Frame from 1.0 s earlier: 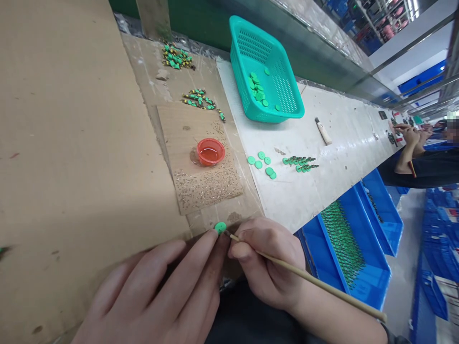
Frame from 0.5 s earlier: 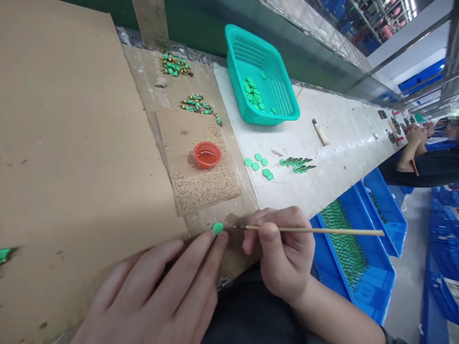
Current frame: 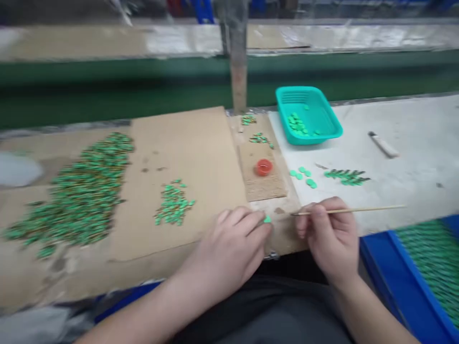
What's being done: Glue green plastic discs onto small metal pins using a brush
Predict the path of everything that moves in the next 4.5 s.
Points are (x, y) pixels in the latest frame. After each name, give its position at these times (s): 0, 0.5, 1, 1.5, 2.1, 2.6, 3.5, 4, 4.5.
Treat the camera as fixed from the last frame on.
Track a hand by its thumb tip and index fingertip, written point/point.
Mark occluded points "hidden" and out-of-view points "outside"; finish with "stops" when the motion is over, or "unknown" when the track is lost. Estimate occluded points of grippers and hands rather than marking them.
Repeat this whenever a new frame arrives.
wooden-handled glue brush: (346, 210) (339, 226) (337, 219) (312, 230) (312, 202) (306, 210) (291, 187) (278, 183) (305, 199)
small green and gold figure pin: hidden hidden hidden (221, 221) (268, 214) (271, 218) (271, 220) (272, 220) (276, 220)
left hand: (258, 238)/(267, 230) (138, 214)/(138, 208) unknown
right hand: (309, 205)/(311, 218) (308, 219)/(296, 218) (310, 212)/(291, 213) (311, 219)/(294, 198) (307, 211)/(303, 210) (302, 221)/(296, 224) (272, 211)/(273, 220) (270, 207)/(276, 218) (280, 215)/(285, 230)

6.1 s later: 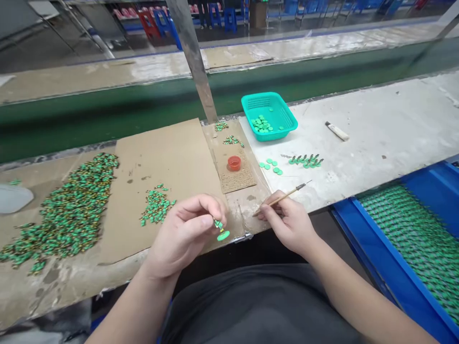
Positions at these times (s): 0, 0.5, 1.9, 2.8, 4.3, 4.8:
wooden-handled glue brush: (283, 198) (326, 224) (338, 224) (299, 171) (248, 142) (250, 143)
green plastic disc: (223, 235) (288, 179) (301, 163) stops
small green and gold figure pin: (219, 226) (295, 173) (307, 156) hidden hidden hidden
green plastic disc: (280, 172) hidden hidden (247, 205) (234, 194) (234, 194)
left hand: (225, 211)/(217, 222) (291, 174)/(287, 177) (265, 180)/(258, 185) (242, 211)/(245, 209) unknown
right hand: (261, 205)/(264, 214) (305, 226)/(303, 234) (324, 232)/(325, 241) (278, 172)/(286, 174) (228, 148)/(238, 161) (228, 150)/(237, 161)

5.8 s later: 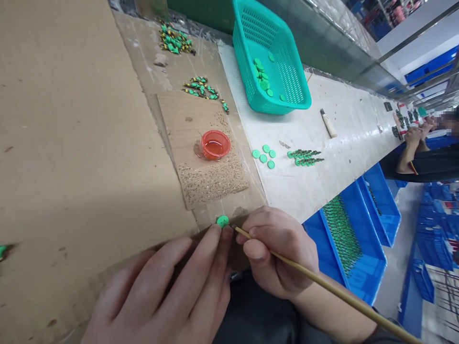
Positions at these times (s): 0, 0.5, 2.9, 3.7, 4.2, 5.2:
wooden-handled glue brush: (323, 283) (319, 281) (341, 271) (310, 257) (314, 262) (301, 212)
left hand: (212, 280)/(228, 250) (216, 273)/(223, 246) (216, 276)/(230, 242) (220, 275)/(225, 246) stops
right hand: (245, 252)/(241, 253) (242, 247)/(240, 252) (263, 238)/(259, 255) (240, 238)/(246, 257) (247, 238)/(248, 258) (243, 224)/(244, 228)

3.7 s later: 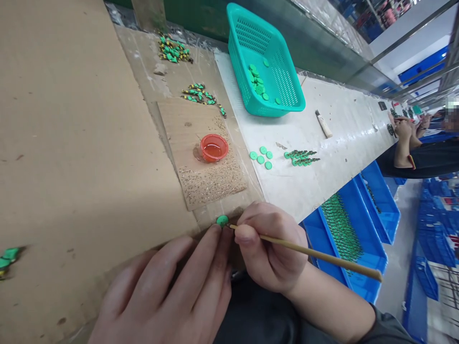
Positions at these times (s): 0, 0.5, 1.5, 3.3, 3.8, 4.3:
wooden-handled glue brush: (304, 250) (309, 255) (295, 209) hidden (333, 310) (323, 268)
right hand: (239, 235)/(245, 253) (246, 235)/(247, 254) (241, 222)/(242, 225) unknown

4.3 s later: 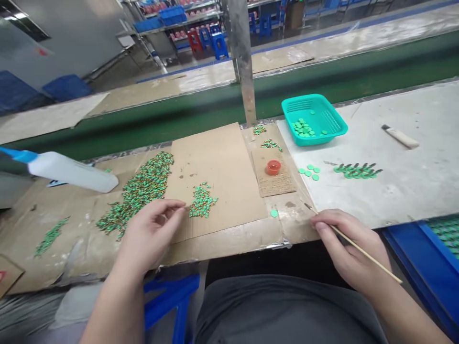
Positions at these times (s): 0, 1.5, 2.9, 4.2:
wooden-handled glue brush: (353, 243) (318, 208) (327, 203) (308, 186)
small green and gold figure pin: (188, 207) hidden (278, 207) (279, 210)
right hand: (318, 223)/(312, 226) (322, 206)/(311, 189) (307, 215)/(303, 218) (280, 203)/(287, 213)

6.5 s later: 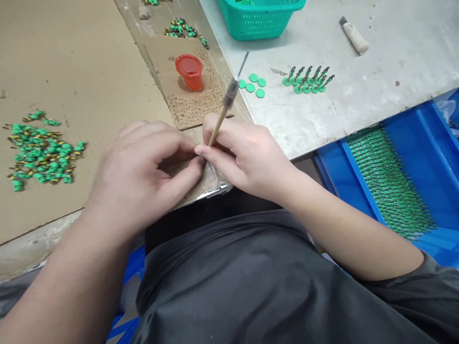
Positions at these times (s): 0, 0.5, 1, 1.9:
wooden-handled glue brush: (226, 105) (274, 104) (311, 138) (344, 157)
green plastic disc: (206, 155) (206, 155) (204, 163) (284, 91)
small green and gold figure pin: (203, 153) (202, 155) (197, 153) (291, 78)
left hand: (200, 156)/(193, 162) (195, 157)/(200, 155) (191, 147)/(192, 155) (295, 73)/(276, 86)
right hand: (193, 146)/(203, 157) (222, 131)/(232, 146) (265, 148)/(267, 161) (319, 158)/(311, 170)

